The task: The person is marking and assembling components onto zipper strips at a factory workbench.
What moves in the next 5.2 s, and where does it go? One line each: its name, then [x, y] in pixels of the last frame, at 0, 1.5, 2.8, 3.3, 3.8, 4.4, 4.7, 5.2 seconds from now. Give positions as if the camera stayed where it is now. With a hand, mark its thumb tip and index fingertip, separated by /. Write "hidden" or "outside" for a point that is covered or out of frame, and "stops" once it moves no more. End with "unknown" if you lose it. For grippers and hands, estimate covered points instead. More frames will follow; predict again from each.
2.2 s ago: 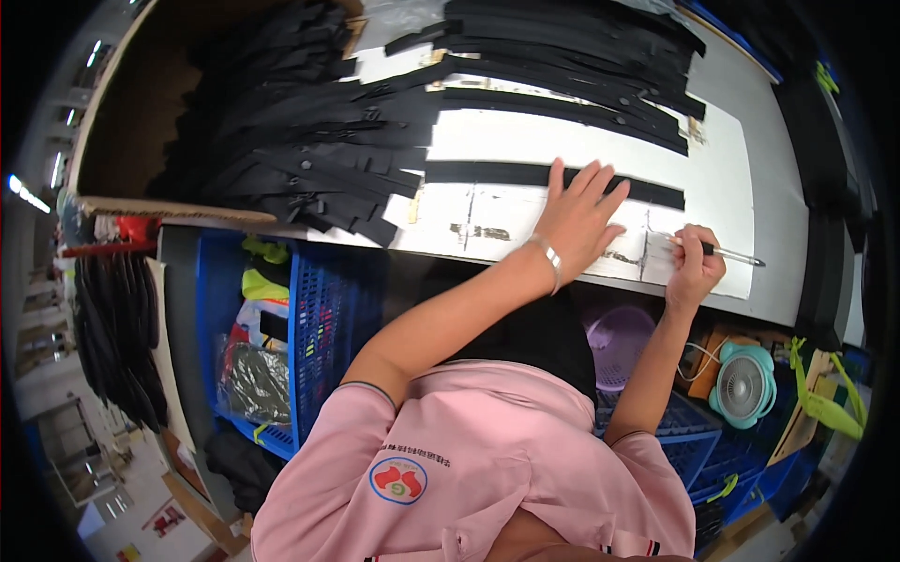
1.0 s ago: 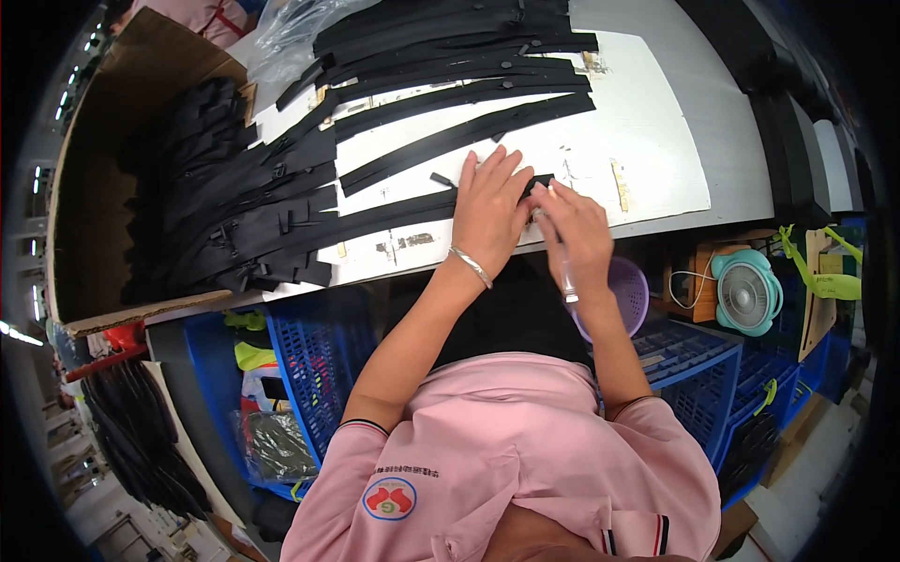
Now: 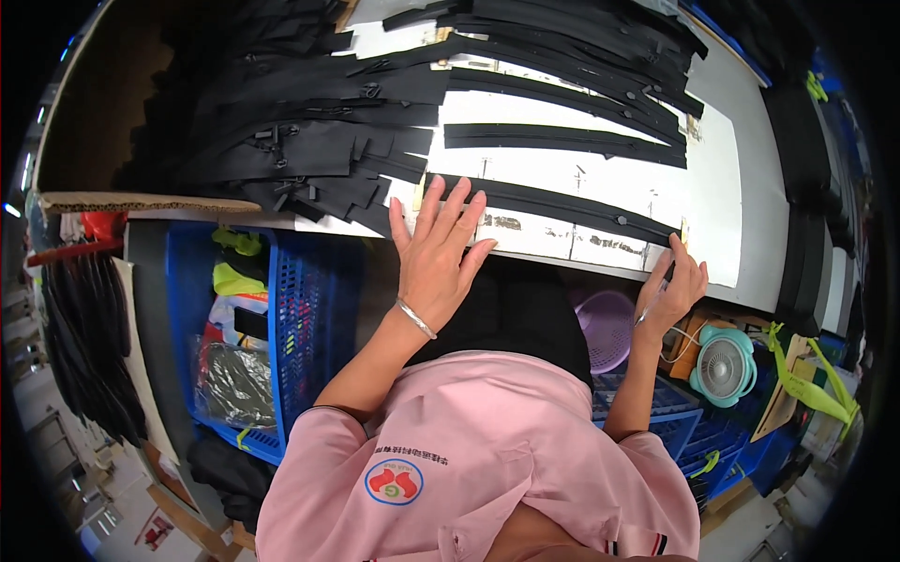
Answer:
marking pen: [657, 288] [546, 195] [629, 212] [617, 208] [694, 224] [680, 212] [668, 198] [686, 229]
black zipper strip: [557, 205] [546, 207] [557, 206] [565, 207] [571, 208] [571, 208] [566, 204] [579, 143]
left hand: [486, 243]/[482, 198] [495, 244]/[476, 191] [563, 219]/[565, 211] [561, 218]/[563, 211] [597, 223]/[599, 215] [626, 221]/[628, 216] [625, 215]/[627, 207] [619, 177]/[605, 117]
right hand: [665, 252]/[676, 234] [495, 194]/[497, 199] [591, 192]/[590, 198] [587, 204]/[583, 212] [667, 206]/[656, 210] [656, 202]/[646, 208] [648, 200]/[640, 206] [663, 209]/[653, 216]

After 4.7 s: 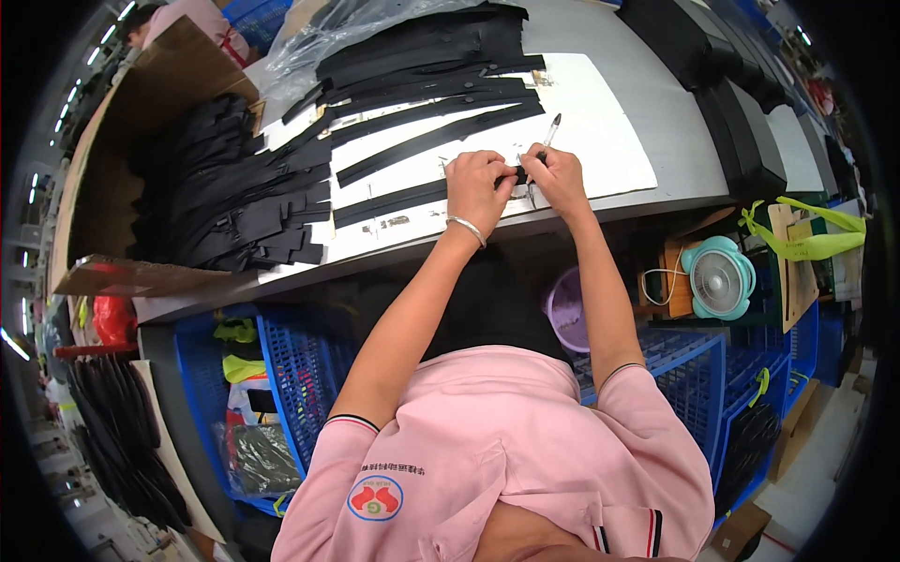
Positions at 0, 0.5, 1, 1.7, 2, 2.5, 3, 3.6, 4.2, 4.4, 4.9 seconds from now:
marking pen: [544, 146] [575, 162] [576, 165] [573, 173] [563, 191] [554, 227] [534, 220] [527, 206] [541, 249] [561, 238] [568, 246]
black zipper strip: [442, 190] [443, 143] [434, 119] [434, 119] [434, 119] [434, 119] [434, 119] [434, 119] [434, 119] hidden hidden
black zipper strip: hidden hidden hidden hidden [250, 200] [400, 207] [439, 182] [431, 173] [449, 212] stops
left hand: [513, 179]/[511, 172] [501, 154]/[469, 114] [327, 177]/[327, 144] [370, 172]/[381, 156] [327, 189]/[328, 170] [483, 193]/[484, 187] [463, 202]/[456, 173] [414, 176]/[410, 165] [463, 234]/[457, 195] [458, 245]/[447, 200] [418, 261]/[387, 219]
right hand: [525, 157]/[526, 167] [543, 157]/[540, 168] [540, 161]/[537, 171] [546, 158]/[542, 152] [539, 168]/[538, 161] [535, 193]/[538, 177] [525, 199]/[532, 173] [521, 188]/[530, 164] [531, 231]/[540, 203] [547, 224]/[556, 196] [556, 221]/[560, 197]

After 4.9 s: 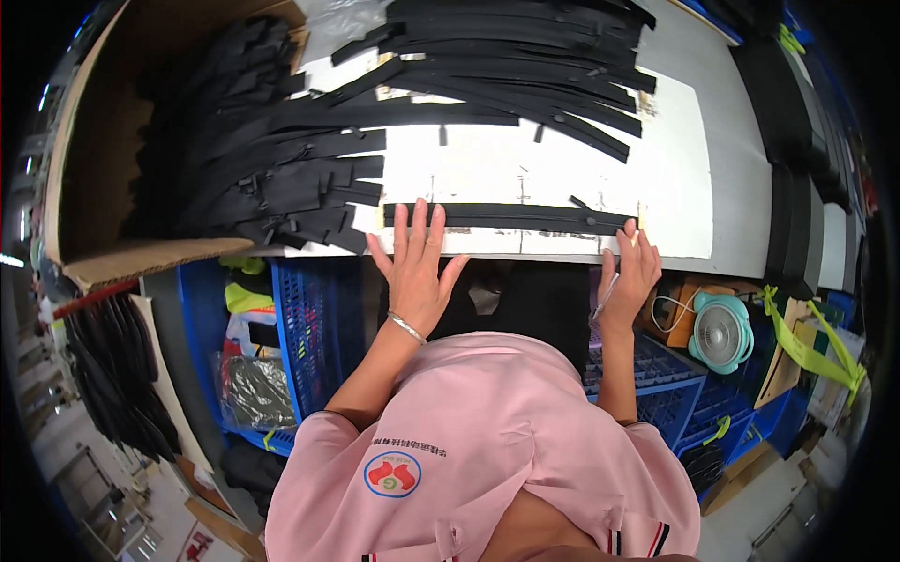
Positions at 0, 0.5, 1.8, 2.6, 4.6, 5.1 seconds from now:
marking pen: [610, 284] [617, 266] [481, 215] [601, 215] [653, 213] [626, 215]
left hand: [461, 257]/[439, 208] [466, 253]/[431, 203] [465, 257]/[424, 205] [463, 252]/[417, 202] [521, 223]/[525, 213] [583, 228]/[586, 219]
right hand: [607, 252]/[620, 233] [597, 233]/[601, 208] [443, 220]/[447, 219] [560, 198]/[554, 201] [622, 198]/[611, 204] [603, 202]/[601, 206]

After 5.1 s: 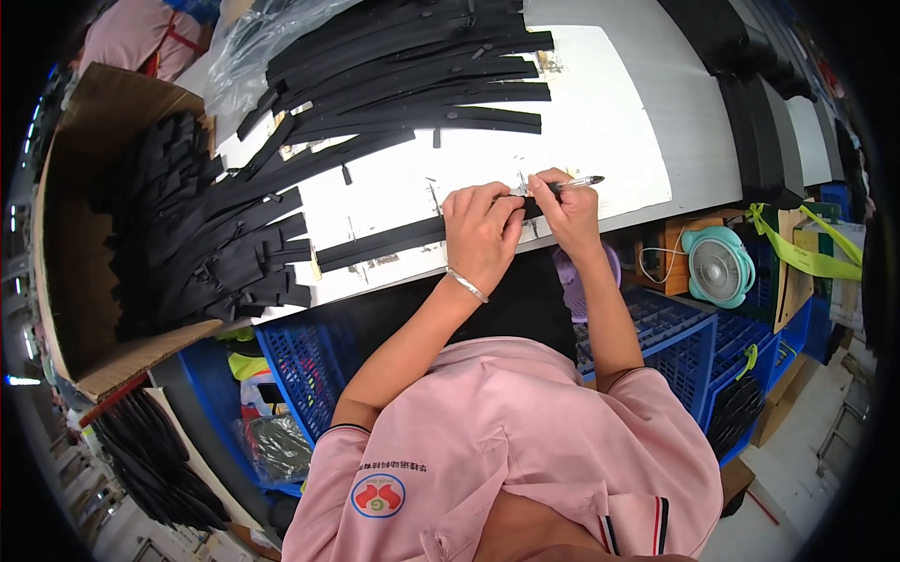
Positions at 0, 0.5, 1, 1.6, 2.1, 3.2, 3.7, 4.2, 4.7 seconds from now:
marking pen: [561, 185] [557, 182] [610, 190] [598, 176] [534, 200] [515, 194] [496, 121] [544, 244] [530, 247]
black zipper strip: [442, 228] [436, 219] [443, 206] [434, 170] [434, 170] [473, 195] [449, 183] [453, 162] [428, 118]
black zipper strip: [309, 164] [309, 164] [309, 164] [309, 164] [297, 162] [358, 211] [437, 233] [457, 237] [466, 241]
left hand: [517, 215]/[516, 205] [513, 210]/[512, 202] [519, 233]/[511, 194] [347, 229]/[348, 205] [302, 172]/[292, 153] [353, 235]/[334, 219] [407, 254]/[395, 235] [449, 233]/[442, 209] [408, 137]/[418, 107]
right hand: [531, 181]/[532, 185] [527, 191]/[532, 198] [573, 180]/[564, 190] [566, 165]/[557, 173] [520, 181]/[510, 153] [485, 174]/[474, 143] [476, 101]/[481, 77] [530, 227]/[532, 201] [513, 230]/[515, 198]

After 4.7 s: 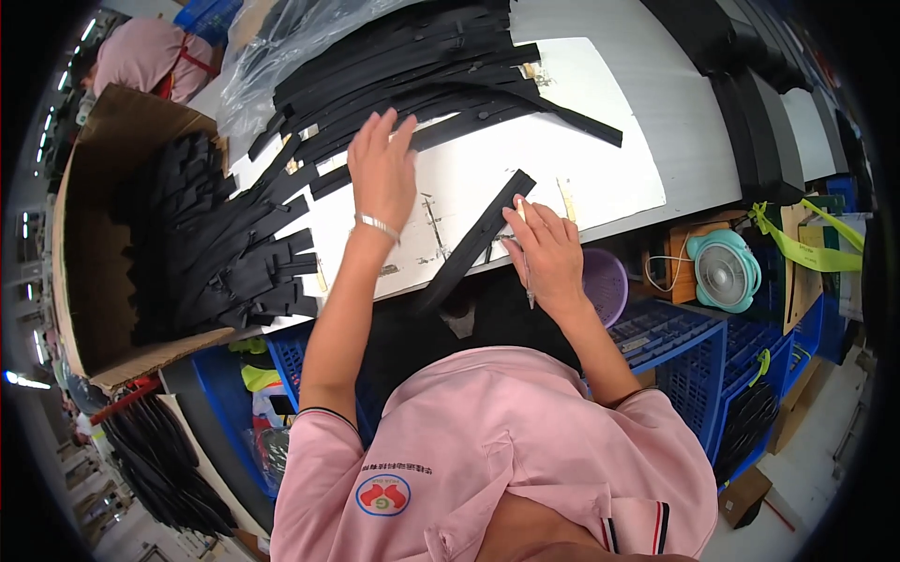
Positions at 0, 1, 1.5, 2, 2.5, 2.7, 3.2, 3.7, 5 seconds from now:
marking pen: [526, 259] [555, 254] [556, 247] [560, 249] [417, 227] [414, 230] [414, 233] [408, 244] [489, 215]
black zipper strip: [426, 138] [404, 147] stops
black zipper strip: [464, 254] [434, 248] [430, 237] [422, 241] [417, 244] [413, 246] [414, 245] [419, 244] [423, 242]
left hand: [407, 156]/[415, 128] [391, 276]/[401, 254] [411, 281]/[389, 247] [413, 281]/[374, 246] [417, 279]/[365, 247] [417, 280]/[361, 249] [416, 279]/[360, 250] [414, 280]/[359, 251] [436, 248]/[432, 240]
right hand: [511, 243]/[510, 211] [542, 227]/[548, 203] [547, 223]/[550, 201] [540, 220]/[538, 194] [382, 237]/[384, 235] [380, 239]/[385, 235] [379, 243]/[383, 238] [374, 257]/[381, 256] [454, 213]/[457, 216]

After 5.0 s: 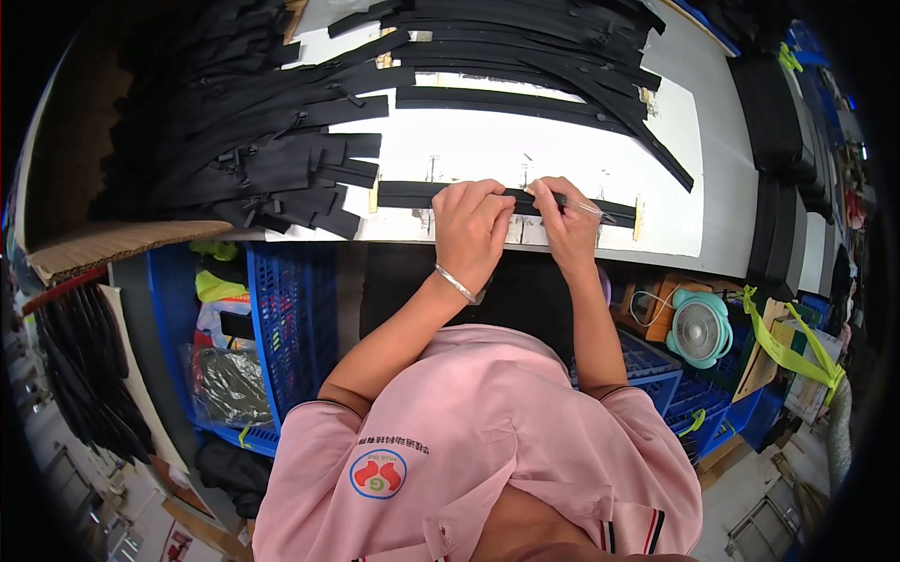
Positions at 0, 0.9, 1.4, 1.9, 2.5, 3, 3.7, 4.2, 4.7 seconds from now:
marking pen: [570, 202] [650, 215] [624, 210] [622, 206] [657, 220] [649, 212] [640, 218] [581, 271] [610, 264]
black zipper strip: [506, 201] [508, 199] [507, 200] [505, 195] [519, 114] stops
black zipper strip: hidden hidden hidden hidden hidden hidden [422, 192] [482, 202] [511, 200]
left hand: [507, 212]/[509, 202] [511, 209]/[514, 203] [582, 216]/[586, 208] [579, 212]/[584, 204] [575, 154]/[574, 133] [341, 94]/[347, 71] [501, 215]/[508, 197] [524, 249]/[526, 201] [448, 245]/[427, 197]
right hand: [537, 185]/[536, 189] [624, 194]/[613, 200] [604, 195]/[600, 200] [599, 197]/[595, 204] [634, 200]/[622, 207] [626, 193]/[615, 199] [627, 199]/[630, 181] [575, 243]/[591, 222] [608, 236]/[620, 221]

